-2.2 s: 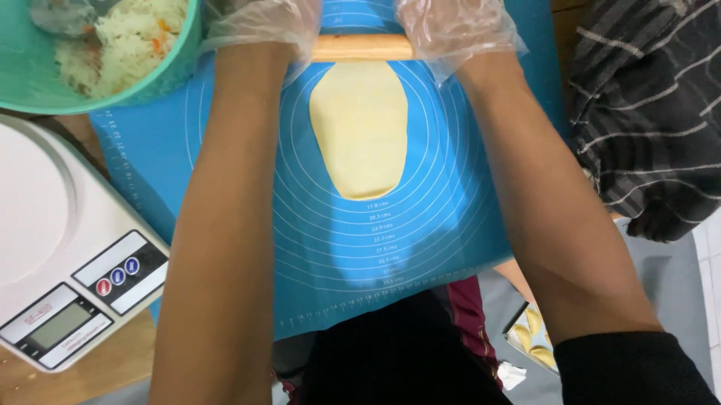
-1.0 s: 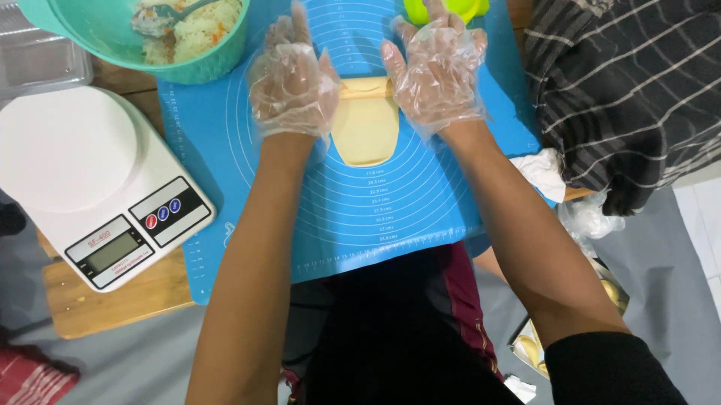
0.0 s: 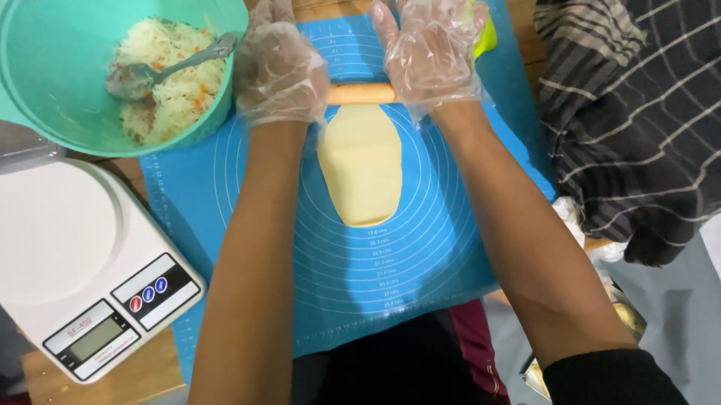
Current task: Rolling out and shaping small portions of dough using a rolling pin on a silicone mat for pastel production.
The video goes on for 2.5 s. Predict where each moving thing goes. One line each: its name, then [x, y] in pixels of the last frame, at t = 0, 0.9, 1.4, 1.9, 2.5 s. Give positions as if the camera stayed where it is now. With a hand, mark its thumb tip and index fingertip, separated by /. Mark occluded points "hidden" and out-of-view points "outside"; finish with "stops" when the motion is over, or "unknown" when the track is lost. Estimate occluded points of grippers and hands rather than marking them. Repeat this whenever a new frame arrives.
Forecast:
wooden rolling pin: [360, 93] [359, 100] [360, 112] [357, 134] [359, 167]
left hand: [300, 38]/outside [304, 41]/[272, 4] [299, 71]/[286, 32] [323, 117]/[302, 87] [331, 182]/[319, 165]
right hand: [379, 12]/outside [389, 6]/[422, 11] [392, 66]/[390, 67] [448, 82]/[430, 43] [402, 159]/[401, 120]

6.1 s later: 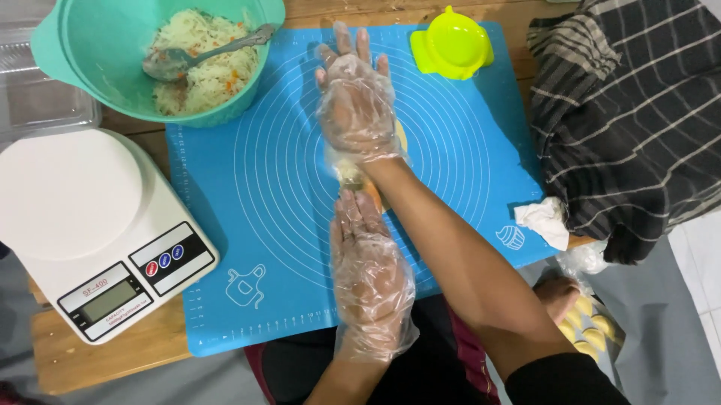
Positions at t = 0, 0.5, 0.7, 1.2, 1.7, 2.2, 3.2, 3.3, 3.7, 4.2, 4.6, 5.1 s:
wooden rolling pin: [370, 183] [370, 184] [361, 182] [348, 181] [342, 183] [327, 190] [358, 175] [364, 173] [379, 172] [383, 176] [395, 153] [390, 169]
flat piece of pale dough: [377, 152] [364, 168] [376, 158] [384, 149] [381, 152] [379, 149] [354, 163] [346, 162] [349, 162] [353, 163] [358, 155] [352, 163]
left hand: [375, 236]/[360, 196] [374, 239]/[352, 195] [366, 231]/[345, 191] [363, 238]/[346, 190] [349, 241]/[333, 197] [340, 241]/[317, 202] [386, 237]/[369, 192] [393, 237]/[374, 193] [397, 238]/[388, 195] [406, 247]/[397, 207] [418, 254]/[410, 213] [423, 246]/[410, 210]
right hand: [321, 73]/[319, 36] [326, 76]/[319, 43] [387, 52]/[369, 20] [296, 75]/[289, 55] [306, 85]/[290, 60] [270, 82]/[269, 64] [315, 82]/[316, 41] [320, 84]/[318, 46] [340, 75]/[346, 51] [346, 81]/[357, 37] [383, 70]/[375, 41] [352, 82]/[370, 37]

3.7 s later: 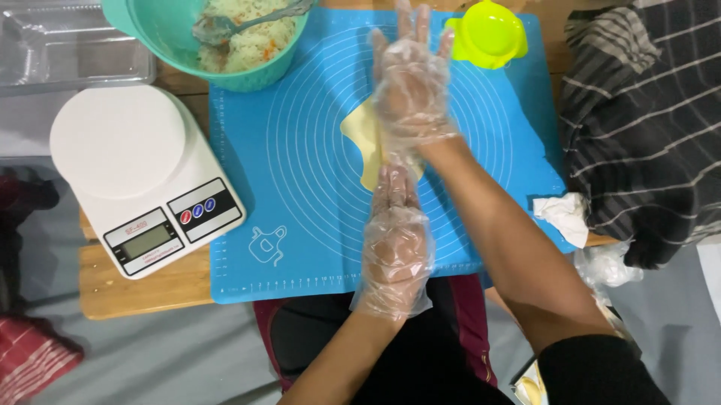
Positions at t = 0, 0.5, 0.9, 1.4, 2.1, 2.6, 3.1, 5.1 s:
wooden rolling pin: [400, 149] [404, 153] [417, 132] [411, 146] [444, 139] [431, 143] [424, 173] [453, 128]
flat piece of pale dough: [372, 137] [376, 139] [381, 132] [375, 139] [390, 130] [390, 130] [390, 130] [401, 152]
left hand: [412, 214]/[407, 171] [420, 222]/[415, 181] [432, 230]/[427, 189] [437, 223]/[427, 186] [446, 228]/[447, 194] [416, 184]/[376, 237] [363, 173]/[362, 182] [449, 37]/[434, 6]
right hand: [370, 51]/[378, 28] [376, 59]/[390, 16] [412, 51]/[407, 21] [382, 59]/[403, 16] [442, 57]/[466, 30] [439, 98]/[432, 93] [479, 145]/[492, 166] [498, 87]/[501, 65]

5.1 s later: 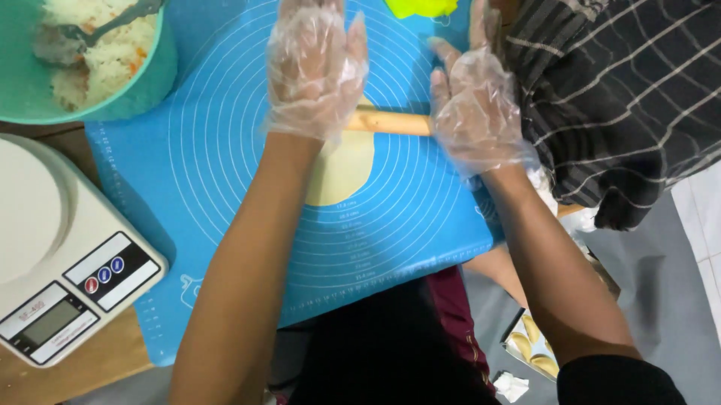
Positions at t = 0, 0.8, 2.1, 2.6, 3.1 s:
wooden rolling pin: [392, 123] [402, 141] [405, 74] [403, 101] [410, 149]
flat piece of pale dough: [341, 155] [352, 149] [349, 138] [345, 146] [328, 116]
left hand: [365, 12]/outside [362, 77]/[330, 14] outside [381, 33]/outside [382, 144]/[359, 85]
right hand: [433, 69]/[436, 37] [436, 102]/[450, 56] outside [456, 6]/outside [471, 106]/[442, 66]

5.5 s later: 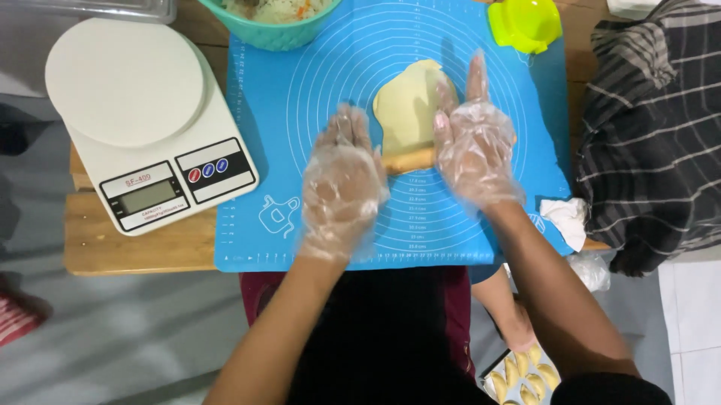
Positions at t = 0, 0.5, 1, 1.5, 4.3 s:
wooden rolling pin: [410, 161] [418, 216] [405, 174] [400, 144] [385, 101]
flat piece of pale dough: [412, 115] [416, 128] [412, 126] [406, 129] [410, 133]
left hand: [377, 149]/[356, 108] [387, 233]/[373, 208] [379, 198]/[355, 191] [386, 135]/[339, 95] [367, 121]/[345, 75]
right hand: [435, 110]/[476, 60] [448, 194]/[449, 185] [423, 127]/[442, 126] [393, 83]/[404, 25] [401, 21]/outside

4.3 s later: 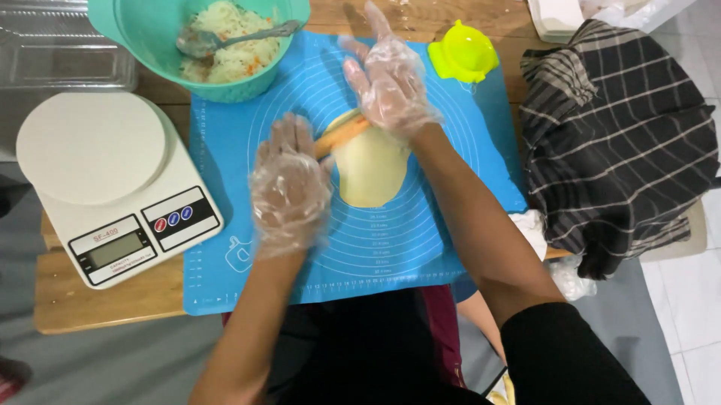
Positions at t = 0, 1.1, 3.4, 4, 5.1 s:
wooden rolling pin: [341, 134] [340, 133] [378, 112] [382, 100] [382, 100]
left hand: [325, 154]/[299, 115] [323, 150]/[300, 116] [340, 57]/[337, 28] [340, 37]/[338, 8] [296, 25]/[299, 31]
right hand: [346, 63]/[346, 41] [383, 14]/[350, 49] [412, 63]/[458, 15] [418, 44]/outside [431, 41]/[457, 3]

